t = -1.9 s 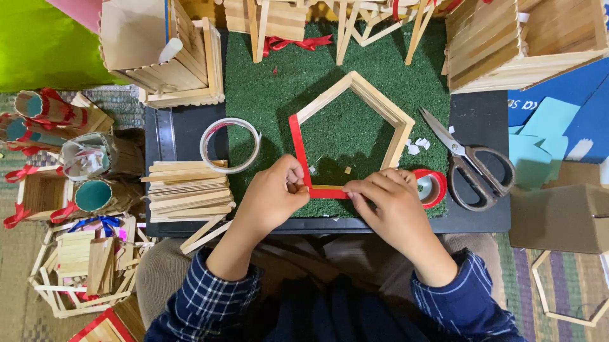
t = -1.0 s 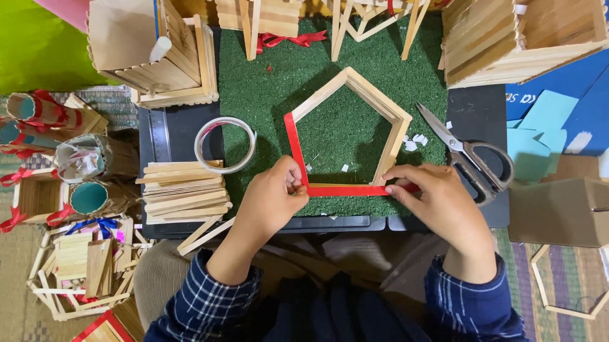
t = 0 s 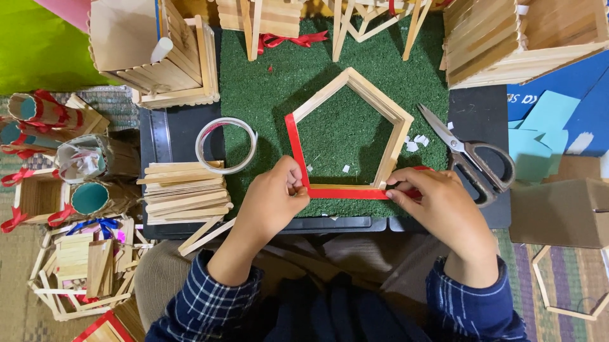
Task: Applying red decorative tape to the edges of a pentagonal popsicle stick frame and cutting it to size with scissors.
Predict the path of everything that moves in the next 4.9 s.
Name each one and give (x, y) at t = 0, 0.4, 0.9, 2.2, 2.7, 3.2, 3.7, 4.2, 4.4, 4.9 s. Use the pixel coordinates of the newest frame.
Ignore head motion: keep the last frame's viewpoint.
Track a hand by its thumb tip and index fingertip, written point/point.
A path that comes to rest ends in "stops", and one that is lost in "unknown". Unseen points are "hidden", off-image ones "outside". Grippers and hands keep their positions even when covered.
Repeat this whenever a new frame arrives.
pentagonal popsicle stick frame: (347, 138) (347, 138) (347, 138) (346, 137) (347, 136) (346, 136) (343, 131) (336, 127) stops
scissors with dark handles: (464, 154) (464, 154) (464, 154) (464, 154) (464, 154) (464, 154) (464, 154) (464, 154) (467, 153) (508, 192)
left hand: (307, 194)/(302, 182) (307, 195)/(300, 182) (307, 195)/(299, 182) (302, 191)/(293, 179) (305, 191)/(295, 166) (306, 190)/(292, 166) (314, 187)/(286, 149) (344, 186)/(348, 175) (352, 191)/(361, 174) (351, 194)/(371, 172)
right hand: (394, 197)/(392, 183) (392, 195)/(391, 182) (382, 186)/(380, 161) (375, 221)/(387, 184) (362, 217)/(365, 183) (373, 221)/(384, 181) (371, 197)/(391, 155) (459, 163)/(466, 140) (469, 175)/(489, 158) (497, 211)/(505, 194)

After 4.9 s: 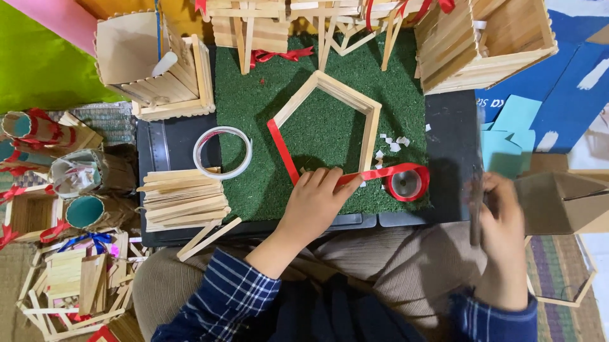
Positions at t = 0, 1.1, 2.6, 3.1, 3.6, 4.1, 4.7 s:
scissors with dark handles: (476, 181) (394, 225) (387, 223) (386, 222) (387, 221) stops
left hand: (340, 193)/(358, 172) (350, 194)/(367, 169) stops
right hand: (471, 202)/(477, 187) (412, 271)/(384, 233) (397, 270)/(383, 236) (369, 274)/(386, 233) (368, 276)/(395, 240) (373, 279)/(397, 237) (384, 260)/(396, 242)

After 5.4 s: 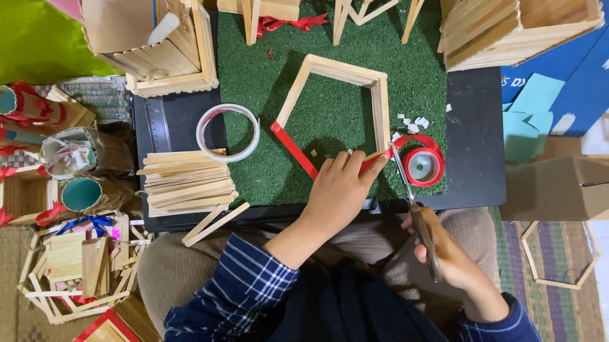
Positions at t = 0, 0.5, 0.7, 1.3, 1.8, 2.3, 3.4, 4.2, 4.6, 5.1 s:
scissors with dark handles: (414, 207) (419, 207) (419, 206) (420, 206) (420, 211) (426, 213) (427, 204) (421, 201) (420, 202) (479, 202)
left hand: (364, 177)/(381, 151) (364, 178)/(382, 151) (365, 176)/(383, 150) (363, 176)/(383, 149) (376, 170)/(392, 148) (402, 146)/(413, 150) (414, 137)/(427, 136) (414, 137)/(427, 137) (418, 137)/(426, 135) (408, 126)/(426, 120)
right hand: (418, 246)/(404, 223) (429, 248)/(406, 225) (425, 250)/(412, 223) (419, 241)/(417, 230) (440, 253)/(407, 229) (433, 255)/(406, 228) (442, 248)/(414, 223) (441, 249)/(413, 227) (426, 254)/(415, 227) (453, 242)/(459, 218)

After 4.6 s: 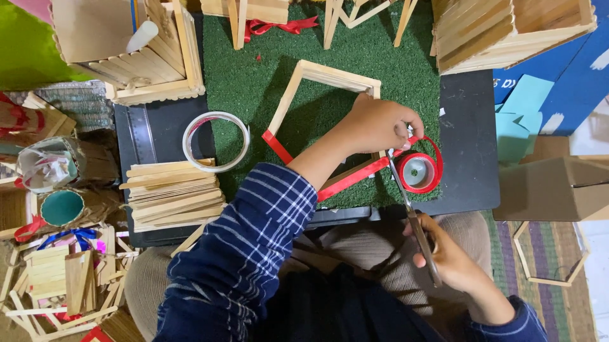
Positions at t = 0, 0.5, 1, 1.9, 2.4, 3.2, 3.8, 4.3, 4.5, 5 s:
pentagonal popsicle stick frame: (327, 125) (327, 125) (328, 126) (328, 131) (324, 126) (322, 179) (323, 209) stops
scissors with dark handles: (410, 211) (471, 212) (510, 190) (482, 153) (521, 157) stops
left hand: (408, 142)/(416, 141) (397, 133)/(415, 126) (337, 212)/(330, 172) (282, 166)/(270, 138) (305, 167)/(256, 129) (277, 172)/(268, 125) (294, 167)/(303, 144) (370, 178)/(366, 146) (346, 175)/(352, 143) (333, 167)/(348, 145)
right hand: (418, 261)/(407, 232) (445, 247)/(451, 223) (468, 188)/(494, 172) (453, 152)/(470, 133) (414, 148)/(417, 139) (476, 117)/(474, 118) (444, 131)/(450, 130) (388, 172)/(386, 174) (381, 181)/(379, 155) (373, 173)/(369, 170)

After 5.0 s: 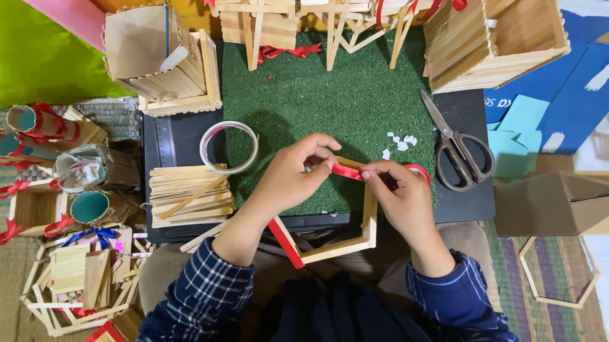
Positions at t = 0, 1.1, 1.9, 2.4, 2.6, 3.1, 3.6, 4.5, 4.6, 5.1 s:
scissors with dark handles: (454, 142) (448, 141) (400, 188) (381, 179) (381, 178) (380, 178) (382, 179) (407, 154) (418, 148) (424, 146)
roll of red tape: (415, 178) (407, 182) (399, 180) (411, 174) (412, 176) (412, 175) (412, 176) (402, 185) (406, 183) (406, 179)
small snippet of red tape: hidden hidden hidden hidden hidden hidden hidden (375, 116) (385, 110) (392, 113)
left hand: (326, 166)/(340, 147) (326, 159)/(329, 157) (328, 145)/(331, 145) (337, 150)/(338, 151) (338, 150)/(341, 154) (338, 154)/(340, 156) (338, 154)/(341, 155) (335, 155)/(337, 150) (327, 151)/(329, 146) (315, 145)/(318, 142)
right hand: (364, 173)/(360, 171) (450, 172)/(472, 155) (393, 236)/(405, 189) (382, 225)/(385, 189) (379, 220)/(384, 188) (382, 225)/(384, 188) (388, 227)/(389, 192) (393, 190)/(425, 169) (419, 173)/(442, 154) (426, 165)/(448, 152)

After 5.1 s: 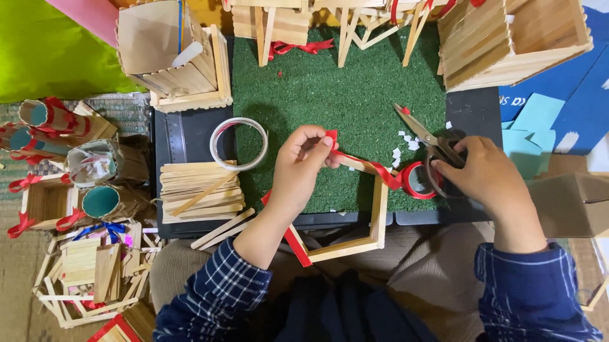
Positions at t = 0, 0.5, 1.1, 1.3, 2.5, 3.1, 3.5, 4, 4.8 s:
left hand: (328, 142)/(332, 139) (337, 156)/(334, 138) (319, 154)/(326, 140) (316, 151)/(318, 131) (314, 162)/(309, 148) (313, 160)/(318, 151) stops
right hand: (439, 166)/(462, 152) (353, 167)/(354, 177) (343, 167)/(341, 161) (336, 153)/(332, 150) (332, 152)/(333, 155) (330, 153)/(333, 156) (359, 163)/(359, 165) (395, 170)/(393, 173) (391, 171)/(393, 172)

